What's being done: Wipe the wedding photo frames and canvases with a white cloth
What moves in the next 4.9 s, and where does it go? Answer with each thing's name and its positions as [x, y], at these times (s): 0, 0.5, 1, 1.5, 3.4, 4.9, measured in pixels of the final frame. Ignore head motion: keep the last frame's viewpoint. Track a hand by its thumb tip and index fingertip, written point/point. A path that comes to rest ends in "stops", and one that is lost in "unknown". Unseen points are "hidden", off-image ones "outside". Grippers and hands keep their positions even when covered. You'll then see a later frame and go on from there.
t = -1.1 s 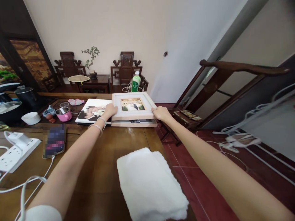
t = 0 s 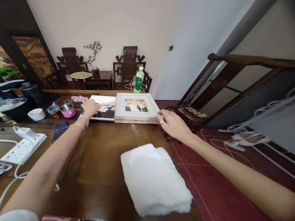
white wedding couple portrait canvas: [101, 108] [99, 108] [82, 101] [76, 109] [95, 189] [109, 164]
left hand: [101, 105]/[94, 103] [88, 106]/[86, 112] [67, 101]/[68, 107] [46, 102]/[49, 107] [78, 156]/[78, 159] [103, 144]/[101, 137]
right hand: [158, 117]/[157, 117] [154, 158]/[159, 160] [162, 157]/[162, 163] [165, 159]/[163, 157] [208, 209]/[203, 190] [161, 198]/[156, 198]

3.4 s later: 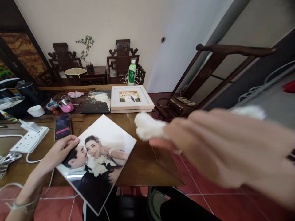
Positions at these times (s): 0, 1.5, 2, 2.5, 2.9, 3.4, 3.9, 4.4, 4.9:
fluffy white cloth: [184, 125] [144, 150] [171, 131] [141, 131] [143, 127] [138, 123] [146, 152] [136, 124] [145, 160]
white wedding couple portrait canvas: [97, 158] [107, 147] [113, 144] [117, 141] stops
left hand: [81, 139]/[81, 143] [102, 131]/[99, 126] [100, 148]/[92, 135] [101, 141]/[99, 131] [102, 142]/[103, 133] [105, 142]/[104, 130] [103, 141]/[103, 130] [102, 141]/[102, 130] [100, 139]/[102, 130]
right hand: [160, 139]/[165, 137] [150, 165]/[146, 166] [175, 117]/[179, 127] [143, 142]/[137, 147] [142, 140]/[135, 141] [138, 135]/[130, 134] [151, 170]/[140, 172] [136, 134]/[128, 133] [159, 176]/[144, 181]

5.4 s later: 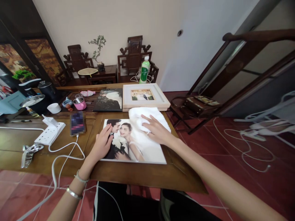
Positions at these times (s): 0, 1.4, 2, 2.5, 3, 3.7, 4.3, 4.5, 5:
fluffy white cloth: [148, 123] [163, 157] [149, 121] [166, 133] [152, 127] [150, 127] [164, 163] [154, 147] [151, 124]
right hand: [151, 132]/[141, 130] [177, 181]/[165, 184] [153, 134]/[142, 132] [175, 152]/[173, 164] [154, 141]/[143, 138] [154, 141]/[142, 138] [180, 184]/[164, 183] [169, 168]/[159, 169] [158, 137]/[143, 137]

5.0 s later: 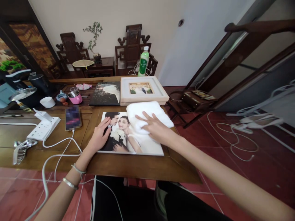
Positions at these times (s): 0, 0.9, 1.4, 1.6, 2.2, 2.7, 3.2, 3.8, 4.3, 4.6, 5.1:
fluffy white cloth: [148, 118] [146, 115] [161, 165] [155, 145] [152, 129] [147, 120] [158, 145] [144, 114] [160, 159] [142, 124] [142, 129]
right hand: [155, 131]/[140, 131] [149, 123]/[138, 122] [181, 185]/[164, 188] [169, 159]/[149, 156] [159, 146]/[145, 146] [152, 132]/[138, 130] [166, 163]/[154, 168] [145, 125]/[133, 122] [174, 180]/[160, 186] [147, 138]/[133, 137] [141, 146]/[130, 143]

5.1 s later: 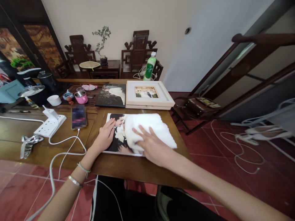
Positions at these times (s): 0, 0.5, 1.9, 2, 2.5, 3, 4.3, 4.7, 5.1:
fluffy white cloth: [148, 132] [141, 129] [140, 120] [141, 128] [140, 131] [139, 121] [140, 156] [140, 127] [135, 145]
right hand: [146, 149]/[135, 145] [143, 145]/[130, 142] [132, 133]/[126, 127] [131, 141]/[125, 136] [142, 147]/[129, 144] [133, 133]/[125, 130] [136, 183]/[124, 175] [137, 143]/[126, 138] [143, 163]/[130, 170]

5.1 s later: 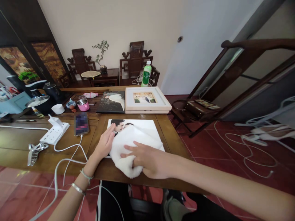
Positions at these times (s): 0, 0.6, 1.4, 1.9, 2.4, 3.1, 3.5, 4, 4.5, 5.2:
fluffy white cloth: [136, 149] [122, 119] [159, 136] [153, 123] [166, 158] [153, 122] [166, 157] [155, 121] [162, 160] [162, 140]
left hand: [114, 132]/[117, 125] [117, 136]/[120, 130] stops
right hand: [144, 166]/[131, 173] [120, 125]/[116, 130] [161, 153]/[148, 151] [155, 134]/[143, 132] [167, 182]/[150, 175] [157, 127]/[146, 127] [170, 175]/[155, 175] [160, 128]/[148, 127] [168, 180]/[152, 179] [162, 152]/[150, 149]

